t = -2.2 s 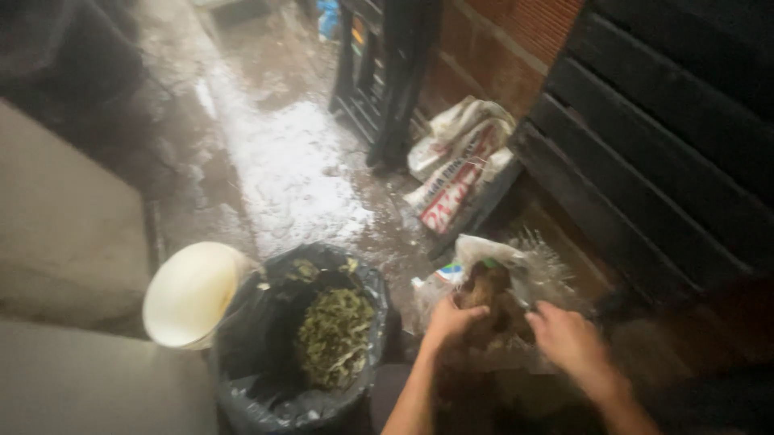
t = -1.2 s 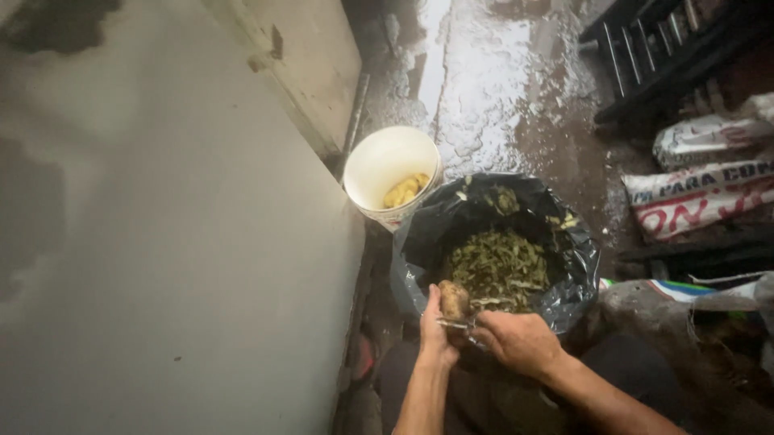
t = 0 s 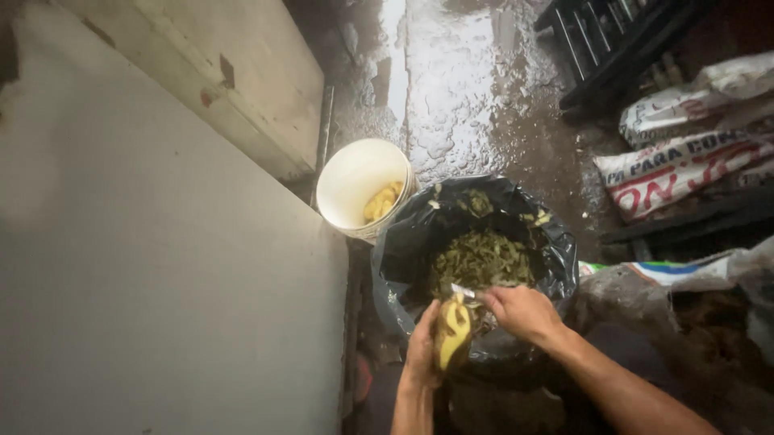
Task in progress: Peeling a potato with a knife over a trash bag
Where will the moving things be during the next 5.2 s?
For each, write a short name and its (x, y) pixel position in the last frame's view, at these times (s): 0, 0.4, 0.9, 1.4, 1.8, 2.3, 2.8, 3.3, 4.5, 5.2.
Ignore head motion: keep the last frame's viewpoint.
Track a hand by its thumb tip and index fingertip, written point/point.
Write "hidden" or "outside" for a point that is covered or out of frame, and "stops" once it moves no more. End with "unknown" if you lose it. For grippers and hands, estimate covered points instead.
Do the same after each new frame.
oblong potato: (453, 334) (443, 319) (452, 339) (447, 316) (446, 317) (453, 322) (441, 310) (438, 312) (440, 315) (443, 318)
small metal peeling knife: (468, 292) (463, 281) (467, 297) (454, 303) (453, 325) (483, 291) (480, 292) (445, 333) (449, 333) (462, 305)
left hand: (435, 305)/(457, 307) (423, 297)/(445, 298) (444, 309)/(465, 325) (426, 296)/(448, 303) (421, 301)/(443, 309) (429, 306)/(449, 310) (414, 295)/(440, 292) (412, 291)/(437, 297) (417, 296)/(437, 296) (421, 296)/(443, 294)
right hand: (486, 298)/(492, 304) (486, 289)/(496, 303) (486, 304)/(485, 300) (475, 312)/(478, 307) (473, 333)/(479, 327) (497, 292)/(497, 291) (494, 294)/(499, 299) (464, 338)/(474, 337) (470, 339)/(477, 339) (479, 304)/(489, 319)

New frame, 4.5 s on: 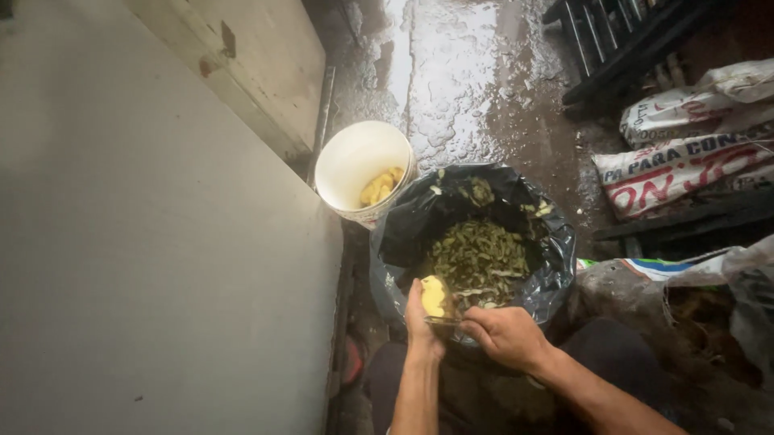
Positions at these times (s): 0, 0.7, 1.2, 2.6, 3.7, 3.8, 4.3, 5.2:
oblong potato: (437, 302) (440, 306) (442, 305) (442, 297) (447, 305) (451, 312) (438, 297) (439, 301)
small metal peeling knife: (446, 320) (459, 294) (451, 312) (457, 317) (455, 303) (466, 287) (457, 318) (451, 321)
left hand: (415, 282)/(435, 284) (419, 283)/(441, 282) (414, 283)/(445, 280) (419, 276)/(447, 283) (427, 286)/(451, 288) (435, 287)/(460, 287) (415, 278)/(441, 275) (417, 281)/(437, 281)
right hand: (467, 326)/(473, 327) (477, 293)/(485, 308) (472, 321)/(482, 320) (476, 324)/(477, 320) (476, 312)/(477, 310) (479, 291)/(475, 289) (476, 320)/(476, 318) (472, 324)/(480, 324)

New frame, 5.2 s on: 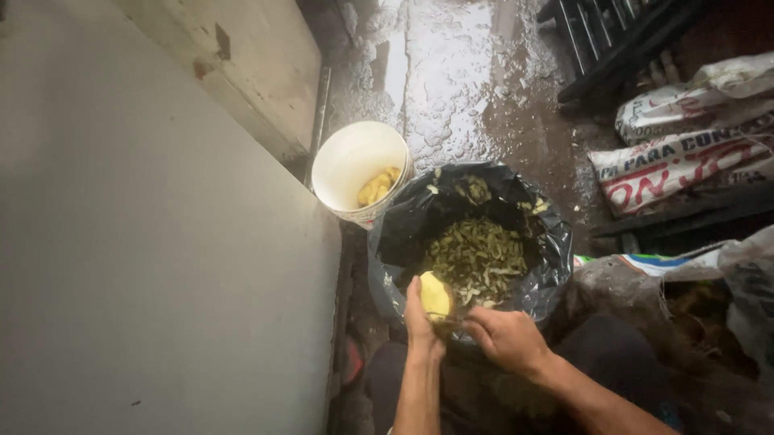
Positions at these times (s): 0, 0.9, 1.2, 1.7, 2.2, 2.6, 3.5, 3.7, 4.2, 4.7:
oblong potato: (437, 300) (442, 310) (443, 308) (441, 303) (446, 312) (442, 308) (433, 301) (437, 306) (434, 304) (448, 311)
small metal peeling knife: (449, 319) (458, 295) (480, 276) (480, 279) (460, 287) (457, 280) (453, 311) (463, 279) (456, 292) (457, 283)
left hand: (414, 280)/(434, 280) (425, 289)/(448, 284) (423, 285)/(450, 289) (422, 282)/(445, 283) (427, 283)/(456, 292) (429, 282)/(449, 286) (412, 284)/(434, 282) (420, 286)/(440, 284) (421, 280)/(439, 280) (433, 288)/(455, 291)
right hand: (470, 322)/(477, 322) (476, 303)/(477, 309) (492, 276)/(493, 285) (492, 285)/(493, 299) (475, 293)/(480, 293) (477, 283)/(490, 298) (466, 318)/(462, 315) (478, 281)/(482, 290) (475, 297)/(484, 309) (473, 288)/(485, 300)

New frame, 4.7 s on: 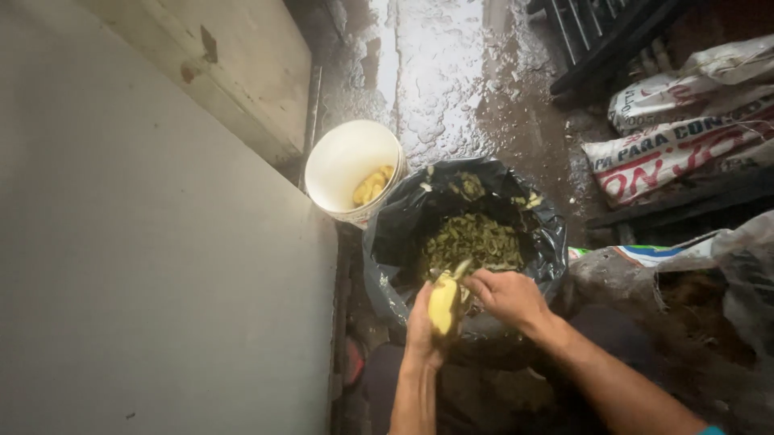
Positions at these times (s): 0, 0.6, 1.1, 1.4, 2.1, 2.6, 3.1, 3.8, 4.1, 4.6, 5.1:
oblong potato: (444, 306) (431, 295) (431, 297) (443, 305) (435, 301) (428, 294) (434, 298) (440, 303) (450, 315) (437, 308) (444, 313)
small metal peeling knife: (452, 277) (437, 318) (448, 309) (456, 277) (449, 295) (455, 305) (468, 265) (455, 290) (469, 281) (477, 266) (460, 276)
left hand: (428, 283)/(450, 285) (409, 278)/(435, 278) (409, 276)/(434, 281) (423, 285)/(447, 285) (418, 281)/(438, 279) (406, 274)/(433, 279) (413, 280)/(438, 278) (425, 281)/(445, 278) (440, 299)/(464, 290) (428, 295)/(444, 283) (431, 292)/(455, 296)
right hand: (468, 282)/(481, 293) (455, 316)/(457, 318) (467, 312)/(475, 317) (471, 283)/(482, 286) (470, 301)/(472, 302) (471, 312)/(473, 310) (487, 275)/(490, 272) (479, 297)/(479, 303) (477, 285)/(475, 287) (492, 269)/(495, 283) (479, 280)/(490, 292)

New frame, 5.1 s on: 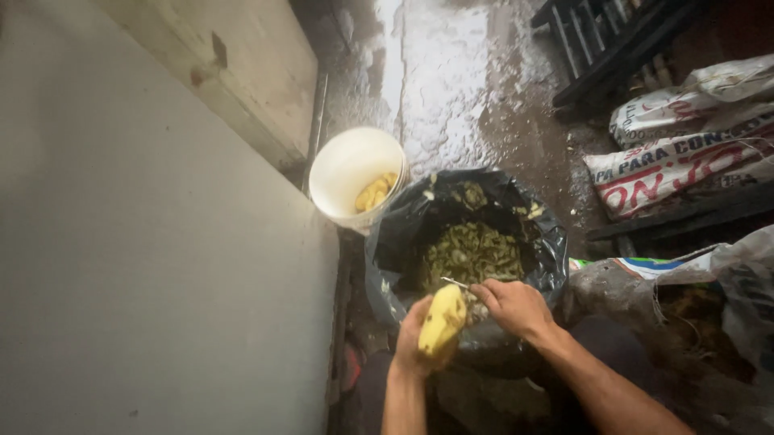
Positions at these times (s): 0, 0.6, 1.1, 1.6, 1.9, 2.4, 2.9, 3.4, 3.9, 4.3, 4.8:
oblong potato: (443, 320) (440, 315) (431, 306) (437, 314) (443, 318) (443, 321) (428, 309) (432, 306) (443, 309) stops
small metal peeling knife: (458, 284) (460, 294) (473, 294) (442, 309) (468, 284) (470, 276) (471, 295) (467, 300) (450, 304) (478, 270) (460, 299)
left hand: (430, 300)/(454, 304) (435, 300)/(449, 289) (410, 291)/(437, 284) (421, 293)/(437, 288) (428, 294)/(448, 294) (431, 298)/(449, 296) (409, 279)/(430, 285) (414, 287)/(427, 283) (420, 289)/(441, 290) (423, 288)/(435, 289) (430, 287)/(438, 290)
right hand: (477, 289)/(488, 301) (474, 296)/(474, 303) (483, 298)/(488, 307) (466, 316)/(464, 315) (481, 285)/(487, 287) (483, 281)/(490, 290) (480, 297)/(484, 305) (478, 303)/(485, 314) (472, 312)/(473, 317) (485, 277)/(489, 281) (476, 310)/(470, 298)

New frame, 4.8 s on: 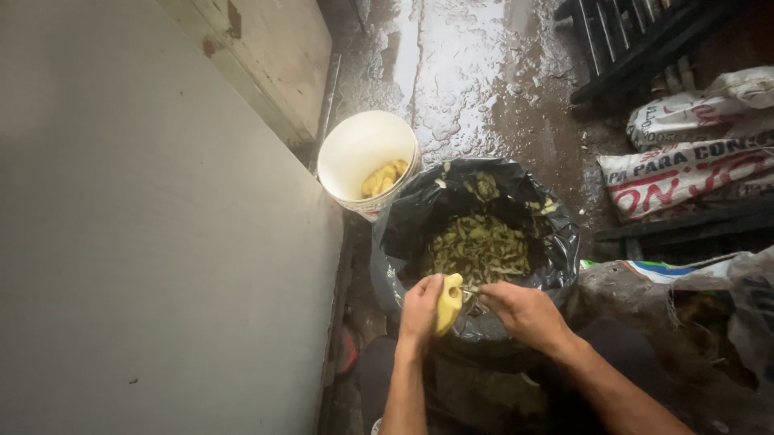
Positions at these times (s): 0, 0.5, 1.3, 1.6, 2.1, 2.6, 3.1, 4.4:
oblong potato: (449, 303) (450, 309) (454, 314) (455, 313) (465, 301) (461, 302) (458, 292) (465, 289)
small metal peeling knife: (470, 290) (468, 291) (471, 298) (471, 304) (473, 307) (472, 298) (467, 307) hidden
left hand: (440, 276)/(448, 280) (445, 280)/(452, 288) (447, 289)/(459, 303) (447, 287)/(457, 292) (458, 289)/(458, 279) (450, 283)/(458, 281) (456, 287)/(449, 272) (472, 296)/(456, 272)
right hand: (486, 303)/(480, 291) (485, 301)/(482, 298) (492, 308)/(493, 301) (482, 319)/(481, 316) (483, 313)/(479, 328) (481, 311)/(487, 314) (473, 312)/(478, 332) (478, 300)/(478, 329)

